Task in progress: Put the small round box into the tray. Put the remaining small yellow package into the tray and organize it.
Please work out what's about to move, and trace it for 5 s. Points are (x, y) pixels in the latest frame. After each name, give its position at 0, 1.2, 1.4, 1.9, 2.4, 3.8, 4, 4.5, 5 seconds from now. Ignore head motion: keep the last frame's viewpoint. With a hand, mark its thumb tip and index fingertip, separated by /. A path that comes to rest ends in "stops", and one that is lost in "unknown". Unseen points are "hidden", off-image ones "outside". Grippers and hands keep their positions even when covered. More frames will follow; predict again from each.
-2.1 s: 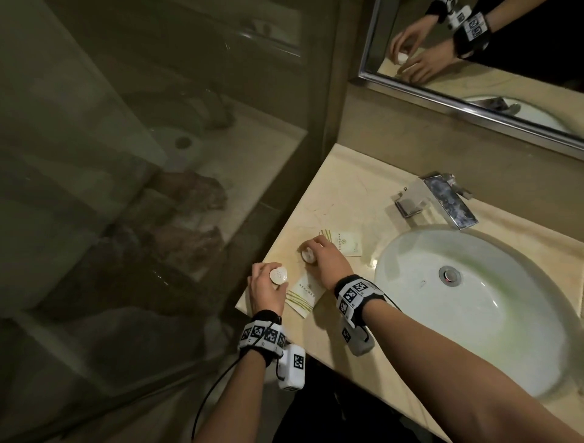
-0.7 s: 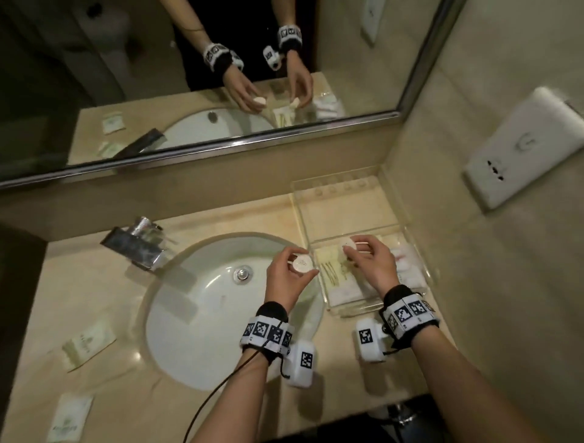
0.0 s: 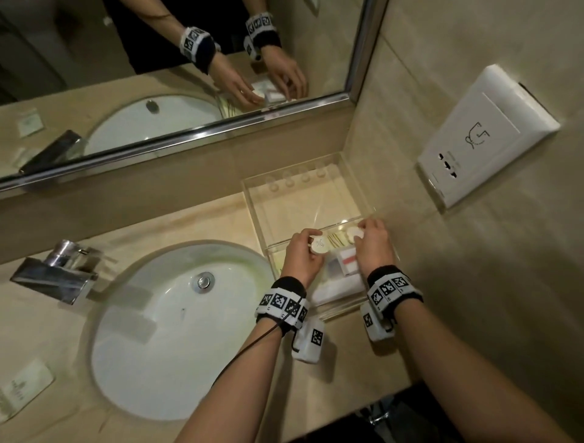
small round white box: (318, 244) (346, 237) stops
small pale yellow package: outside outside outside outside outside (44, 397) (119, 349) (251, 279) (258, 281)
small pale yellow package: (23, 387) (23, 387) (23, 387) (23, 387) (23, 387) (87, 342) (181, 296) (312, 251) (299, 255)
left hand: (321, 255)/(323, 235) (340, 245)/(345, 228) (342, 243)/(342, 234) (340, 246)/(335, 230) (203, 302)/(198, 297) (44, 401)/(41, 388) (120, 348)/(115, 329) (254, 293)/(248, 279) (259, 297)/(252, 286)
right hand: (358, 237)/(359, 228) (359, 244)/(355, 229) (360, 244)/(357, 224) (359, 243)/(357, 227) (226, 280)/(225, 271) (77, 355)/(83, 348) (172, 309)/(184, 291) (320, 251)/(328, 243) (305, 252)/(317, 243)

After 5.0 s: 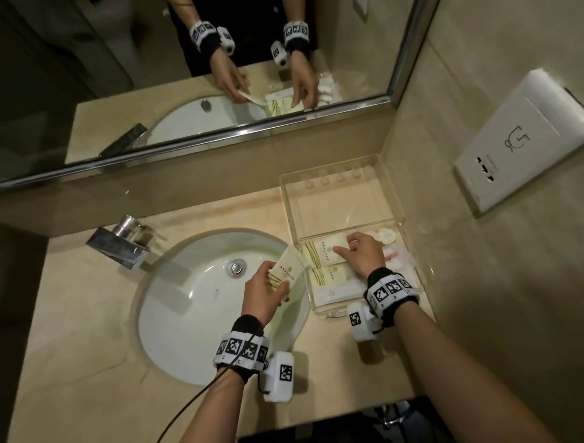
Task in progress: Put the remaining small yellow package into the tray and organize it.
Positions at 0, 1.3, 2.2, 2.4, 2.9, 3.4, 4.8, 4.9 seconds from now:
small pale yellow package: (287, 269) (309, 251) hidden hidden hidden hidden hidden hidden
small pale yellow package: (328, 250) (340, 242) (326, 251) (334, 249) (336, 253) (338, 247) (329, 251) (329, 251)
clear packet with red stripe: (391, 257) (391, 257) (391, 257) (391, 257) (391, 257) (393, 255) (372, 260) (372, 261)
left hand: (286, 284)/(282, 273) (298, 255)/(301, 251) (306, 271)/(321, 261) (314, 269)/(327, 254) (322, 267)/(332, 246) (329, 265)/(347, 244) (323, 266)/(324, 262) (328, 276)/(333, 273)
right hand: (334, 248)/(347, 241) (349, 237)/(358, 234) (340, 248)/(345, 246) (351, 248)/(357, 244) (354, 268)/(358, 254) (354, 268)/(359, 257) (371, 260)/(377, 251) (371, 263)/(377, 251)

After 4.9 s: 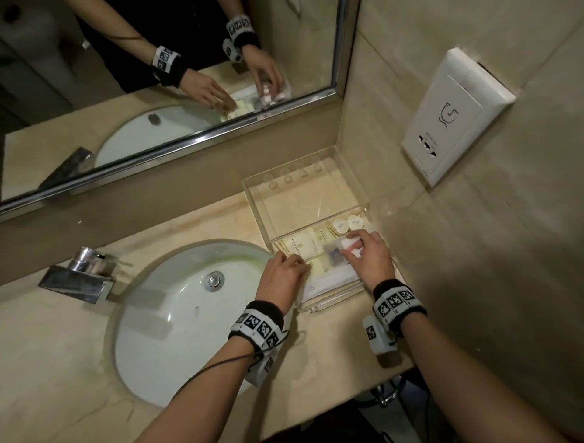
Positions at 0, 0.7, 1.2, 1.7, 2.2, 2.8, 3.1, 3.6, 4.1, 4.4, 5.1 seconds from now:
small round white box: (339, 226) (339, 226) (339, 226) (343, 226) (347, 225) (354, 228) (355, 240) stops
small round white box: (355, 223) (355, 223) (355, 224) (357, 221) (360, 222) (363, 224) (367, 228) (377, 244) stops
clear packet with red stripe: (345, 249) (348, 250) (352, 250) (352, 250) (352, 250) (352, 250) (352, 250) (352, 250) (349, 255) (357, 254) (368, 262)
left hand: (304, 272)/(309, 268) (320, 271)/(322, 260) (338, 270)/(345, 246) (334, 251)/(339, 225) (335, 251)/(341, 226) (361, 241)/(352, 236) (328, 252)/(335, 238) (317, 290)/(318, 276) (328, 279)/(325, 259) (330, 278)/(326, 260) (339, 278)/(346, 244)
right hand: (344, 251)/(348, 239) (353, 258)/(362, 241) (345, 233)/(350, 219) (350, 224)/(354, 215) (356, 231)/(360, 217) (358, 230)/(358, 217) (356, 234)/(358, 226) (340, 286)/(335, 274) (346, 259)/(350, 240) (350, 255)/(370, 241) (346, 257)/(365, 231)

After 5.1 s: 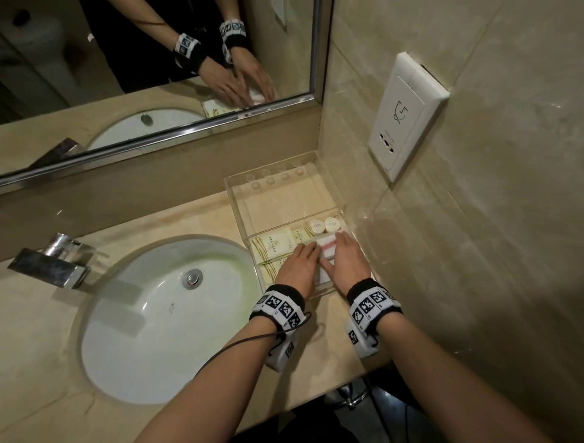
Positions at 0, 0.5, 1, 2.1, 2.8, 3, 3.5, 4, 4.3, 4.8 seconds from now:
clear acrylic drawer tray: (310, 258) (310, 258) (310, 258) (308, 258) (305, 248) (301, 238) (296, 220) (291, 213) (286, 205) (283, 198)
left hand: (311, 274)/(319, 241) (267, 290)/(277, 263) (270, 271)/(273, 242) (271, 299)/(264, 297) (265, 287)/(263, 277) (263, 276)/(260, 270) (262, 263)/(266, 269) (260, 256)/(264, 257) (260, 252)/(261, 249) (257, 242)/(260, 237)
right hand: (319, 254)/(339, 230) (305, 261)/(304, 245) (293, 258)/(290, 236) (341, 273)/(347, 281) (338, 262)/(341, 261) (335, 252)/(342, 249) (325, 234)/(328, 244) (324, 226)/(331, 231) (321, 227)/(321, 226) (317, 222)/(321, 217)

